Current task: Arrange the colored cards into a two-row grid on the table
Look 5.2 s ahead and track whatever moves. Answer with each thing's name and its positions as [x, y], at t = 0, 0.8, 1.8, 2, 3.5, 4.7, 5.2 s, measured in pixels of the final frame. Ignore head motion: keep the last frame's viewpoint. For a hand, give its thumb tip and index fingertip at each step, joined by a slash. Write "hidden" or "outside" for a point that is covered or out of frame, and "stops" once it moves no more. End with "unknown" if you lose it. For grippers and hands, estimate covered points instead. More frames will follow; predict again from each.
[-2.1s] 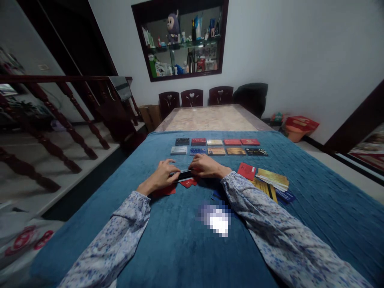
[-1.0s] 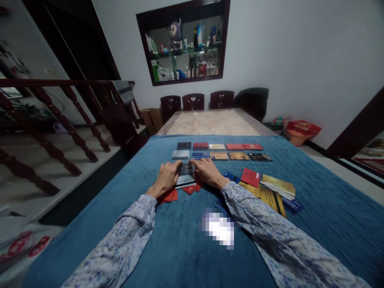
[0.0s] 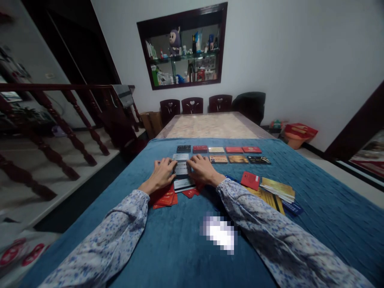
silver card: [181, 167] [181, 156] stops
red card with gold lettering: [165, 197] [165, 197] [165, 197] [165, 197] [165, 197] [162, 191] [162, 187]
left hand: [173, 174]/[177, 164] [173, 161]/[177, 157] [174, 162]/[176, 161] [175, 162]/[176, 161] [158, 180]/[161, 176] [157, 197]/[160, 188] [156, 195]/[160, 184]
right hand: [190, 173]/[187, 164] [188, 162]/[188, 157] [188, 161]/[185, 158] [188, 160]/[185, 158] [179, 173]/[176, 166] [171, 197]/[172, 188] [170, 192]/[172, 183]

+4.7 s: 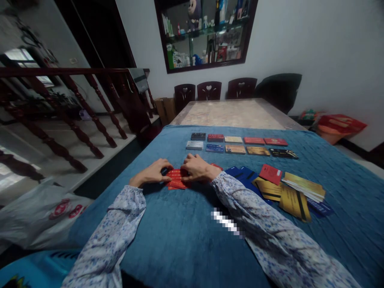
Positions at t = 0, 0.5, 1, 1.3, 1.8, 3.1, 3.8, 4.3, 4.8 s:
red card with gold lettering: [175, 174] [175, 171] [175, 169] [176, 169] [177, 166] [211, 154] [242, 141] [253, 137] [254, 134]
left hand: [171, 179]/[173, 171] [169, 177]/[173, 168] [170, 175]/[173, 167] [171, 174]/[172, 166] [171, 172]/[172, 164] [202, 160]/[203, 152] unknown
right hand: [184, 180]/[185, 173] [183, 176]/[185, 168] [182, 176]/[187, 168] [184, 174]/[188, 167] [186, 172]/[187, 163] [220, 160]/[219, 155] [250, 150]/[250, 147] [260, 144]/[259, 140] [261, 140]/[258, 136]

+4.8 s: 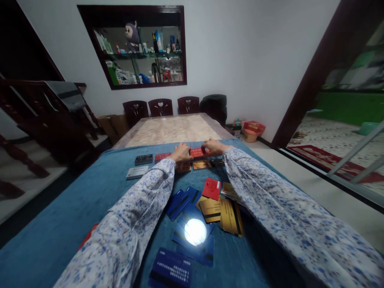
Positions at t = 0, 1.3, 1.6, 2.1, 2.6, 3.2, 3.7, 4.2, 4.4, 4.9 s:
black and gold card: [229, 189] [229, 189] [229, 189] [229, 189] [229, 189] [229, 189] [229, 189] [236, 190] stops
left hand: [192, 159]/[190, 154] [193, 159]/[191, 157] [192, 159]/[191, 157] [194, 159]/[191, 159] [192, 158]/[191, 155] [195, 163]/[197, 160] [210, 175]/[214, 172] [223, 187]/[225, 187] [225, 190]/[226, 193] [225, 190]/[226, 194]
right hand: [204, 156]/[202, 152] [205, 156]/[204, 155] [206, 156]/[204, 155] [206, 156]/[203, 154] [206, 154]/[201, 149] [217, 154]/[216, 157] [227, 168]/[227, 170] [241, 187]/[237, 184] [242, 195]/[239, 189] [245, 196]/[240, 191]

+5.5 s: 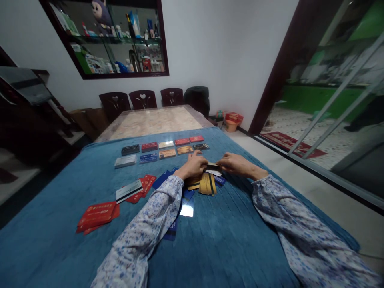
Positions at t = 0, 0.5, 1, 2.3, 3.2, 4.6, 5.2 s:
black and gold card: [213, 165] [211, 161] [210, 158] [206, 148] [203, 144] [202, 146] [200, 146]
left hand: [204, 167]/[208, 168] [202, 161]/[205, 164] [201, 158]/[206, 151] [198, 155]/[199, 146] [196, 150]/[197, 144] [195, 152]/[196, 149] [193, 154]/[193, 152]
right hand: [221, 166]/[216, 167] [220, 158]/[216, 158] [222, 159]/[215, 154] [214, 154]/[209, 144] [210, 148]/[204, 143] stops

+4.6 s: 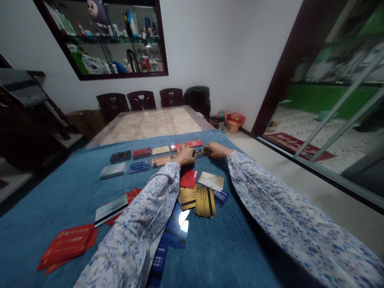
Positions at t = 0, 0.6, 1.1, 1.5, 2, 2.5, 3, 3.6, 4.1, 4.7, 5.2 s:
red card with emblem: [189, 178] [189, 178] [189, 178] [189, 178] [189, 178] [186, 180] [185, 181] [186, 181] [186, 181] [183, 177] [181, 170]
left hand: [194, 159]/[195, 155] [190, 161]/[191, 159] [194, 174]/[187, 168] [198, 180]/[190, 172] [191, 180]/[189, 175] [181, 182]/[182, 183] [179, 183]/[182, 183] [181, 181]/[182, 180] [180, 180]/[182, 179] [174, 171]/[179, 176] [169, 171]/[178, 170]
right hand: [209, 156]/[203, 152] [209, 156]/[203, 150] [205, 160]/[199, 155] [201, 169]/[193, 166] [197, 175]/[192, 173] [195, 177]/[191, 177] [195, 177]/[191, 177] [194, 179]/[190, 176] [193, 178]/[190, 176] [193, 168]/[191, 170] [194, 164]/[191, 162]

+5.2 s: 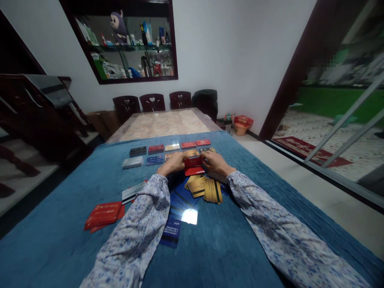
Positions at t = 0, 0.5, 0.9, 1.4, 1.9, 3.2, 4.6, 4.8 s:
red card with emblem: [193, 162] [193, 158] [194, 158] [196, 153] [197, 156] [203, 143] stops
left hand: [181, 165]/[188, 165] [182, 160]/[188, 158] [183, 159]/[189, 157] [186, 160]/[190, 152] [187, 162]/[190, 153] [196, 149]/[195, 145] [199, 147]/[198, 146] unknown
right hand: [202, 160]/[199, 158] [203, 161]/[198, 153] [203, 161]/[199, 154] [205, 158]/[202, 149] [206, 161]/[202, 151] [211, 146]/[209, 142] [211, 146]/[206, 142] [210, 146]/[205, 142]

